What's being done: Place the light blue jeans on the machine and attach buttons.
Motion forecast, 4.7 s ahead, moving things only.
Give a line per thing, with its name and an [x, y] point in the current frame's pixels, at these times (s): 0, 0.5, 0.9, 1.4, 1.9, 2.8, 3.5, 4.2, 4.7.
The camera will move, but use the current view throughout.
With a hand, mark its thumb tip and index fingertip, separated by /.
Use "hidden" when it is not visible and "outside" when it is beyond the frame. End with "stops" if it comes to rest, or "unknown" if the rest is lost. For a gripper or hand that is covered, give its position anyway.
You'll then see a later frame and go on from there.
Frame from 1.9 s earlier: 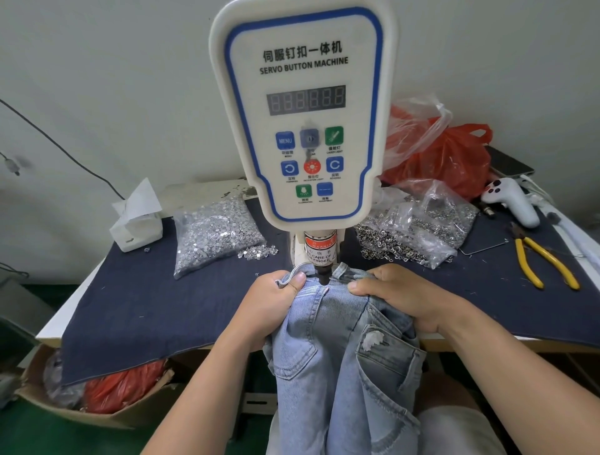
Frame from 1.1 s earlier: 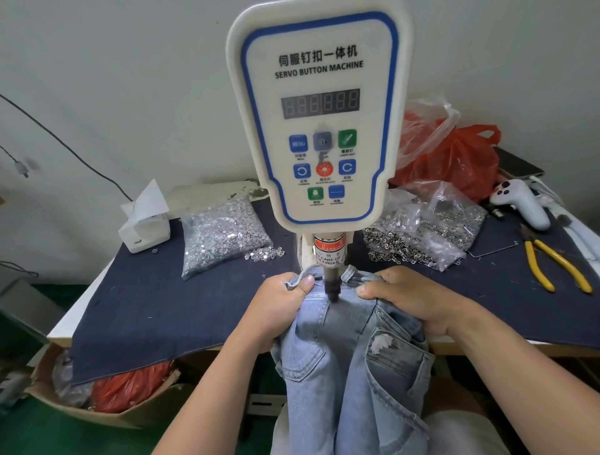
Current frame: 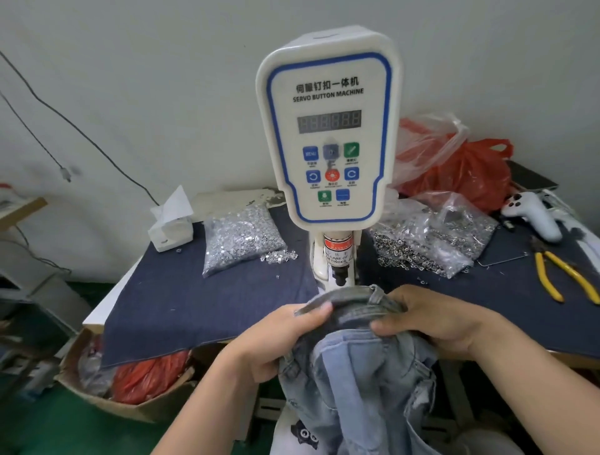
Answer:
light blue jeans: [356, 375] [358, 375] [375, 381] [391, 387] [357, 395] [323, 388] [323, 374] [321, 352] [321, 352]
left hand: [335, 304]/[347, 324] [291, 294]/[318, 296] [315, 285]/[344, 298] [332, 360]/[327, 370] [311, 294]/[317, 314] [292, 282]/[283, 292] [270, 265]/[276, 275] [273, 266]/[267, 263] [271, 266]/[265, 259]
right hand: [373, 338]/[362, 338] [402, 322]/[384, 320] [389, 323]/[384, 266] [393, 305]/[380, 311] [395, 293]/[395, 298] [423, 271]/[423, 257] [434, 263]/[437, 266] [432, 270]/[432, 264] [409, 276]/[406, 272]

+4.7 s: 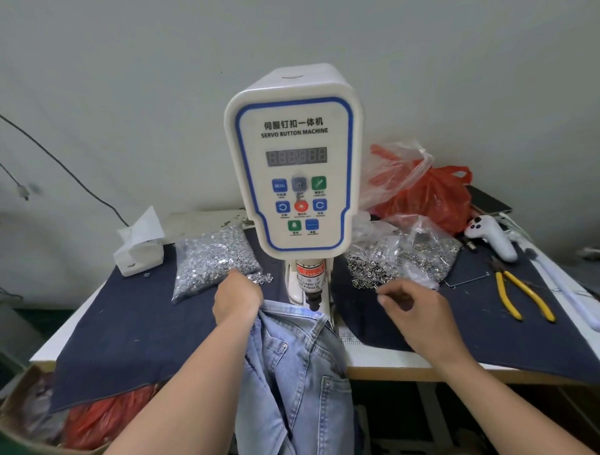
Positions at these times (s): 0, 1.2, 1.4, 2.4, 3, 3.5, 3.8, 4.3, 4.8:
light blue jeans: [296, 383] [306, 398] [304, 410] [314, 422] [314, 422] [311, 430] [326, 430] [336, 436] [324, 436]
small silver button: [379, 293] [322, 306] [318, 306] hidden hidden hidden hidden hidden hidden
left hand: [245, 290]/[240, 282] [269, 301]/[271, 300] [281, 343]/[284, 337] [311, 311]/[313, 310] [318, 309]/[317, 315] [276, 309]/[291, 307] [303, 332]/[304, 332] [283, 379]/[300, 372] [314, 343]/[314, 323]
right hand: [382, 298]/[378, 294] [324, 307]/[322, 319] [316, 310]/[316, 324] [336, 297]/[324, 310] [368, 297]/[358, 310] [341, 357]/[331, 332] [339, 366]/[338, 365] [338, 365]/[346, 376] [321, 404]/[334, 388]

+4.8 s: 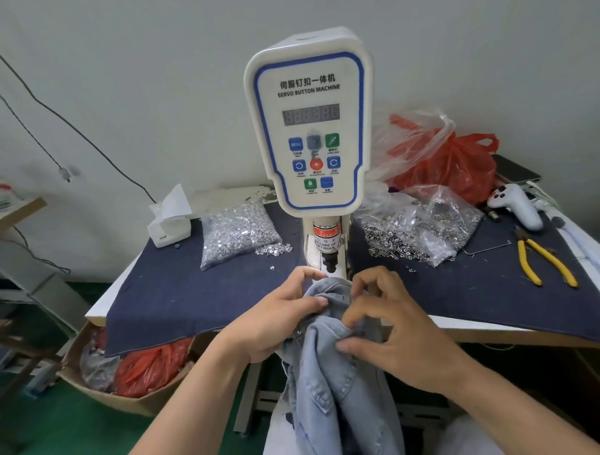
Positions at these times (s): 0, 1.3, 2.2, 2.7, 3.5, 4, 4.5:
light blue jeans: [339, 380] [369, 359] [374, 352] [369, 348] stops
left hand: [329, 300]/[330, 283] [313, 278]/[303, 303] [315, 281]/[317, 300] [316, 284]/[320, 296] stops
right hand: [335, 349]/[347, 335] [362, 278]/[373, 287] [363, 273]/[372, 286] [358, 271]/[363, 288] [359, 271]/[367, 285] stops

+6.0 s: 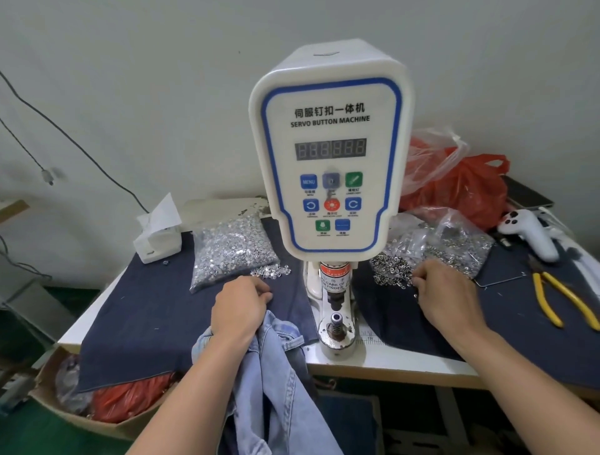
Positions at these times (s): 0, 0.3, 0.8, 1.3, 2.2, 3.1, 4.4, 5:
light blue jeans: [269, 387] [269, 389] [277, 412] [292, 434] [321, 432] outside [362, 411] [360, 407]
small silver button: hidden [406, 275] [343, 307] [340, 308] hidden hidden hidden hidden
left hand: [266, 292]/[269, 288] [258, 293]/[268, 282] [265, 289]/[269, 289] [298, 312]/[299, 314] [336, 310]/[335, 311] [353, 389]/[327, 403] [313, 319]/[306, 346] [306, 321]/[290, 341]
right hand: [420, 279]/[416, 282] [410, 279]/[406, 272] [342, 307]/[344, 316] [336, 312]/[334, 322] [402, 319]/[385, 326] [346, 419]/[351, 399] [366, 328]/[374, 351] [360, 315]/[364, 339]

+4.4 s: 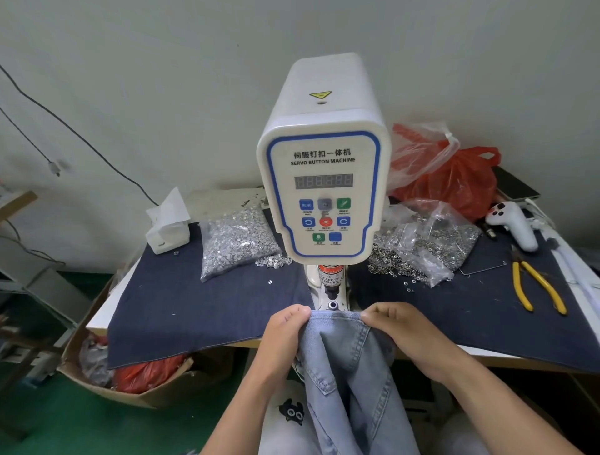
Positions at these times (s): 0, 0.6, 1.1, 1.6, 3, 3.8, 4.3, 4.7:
light blue jeans: [354, 383] [353, 380] [352, 380] [355, 382] [348, 414] [340, 406] [382, 411] [397, 418]
left hand: [312, 307]/[306, 330] [306, 309]/[292, 326] [306, 309]/[297, 326] [307, 308]/[310, 323] [344, 369]/[329, 368] [265, 336]/[269, 337] [371, 375]/[359, 347] [342, 351]/[340, 365]
right hand: [358, 315]/[365, 334] [353, 303]/[357, 323] [351, 300]/[353, 320] [352, 299]/[352, 317] [345, 346]/[340, 343] [377, 336]/[381, 355] [364, 330]/[370, 329] [373, 375]/[378, 360]

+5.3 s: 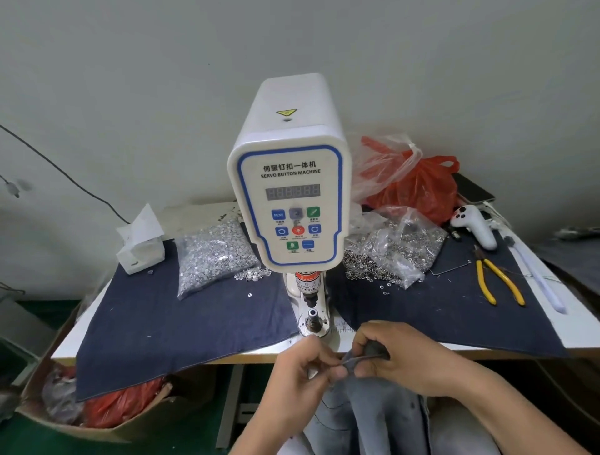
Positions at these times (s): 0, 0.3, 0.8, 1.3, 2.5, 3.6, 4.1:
light blue jeans: [367, 413] [357, 420] [309, 402] [261, 383] [277, 407] [304, 411] [307, 411]
left hand: [345, 369]/[337, 369] [341, 366]/[330, 384] [287, 311]/[288, 335] [250, 287]/[248, 290] [281, 311]/[279, 307] [311, 308]/[306, 304] [309, 306]/[305, 304]
right hand: [352, 368]/[356, 355] [338, 368]/[351, 370] [384, 274]/[385, 283] [391, 273]/[390, 284] [312, 306]/[310, 312] [362, 307]/[350, 316] [361, 307]/[350, 316]

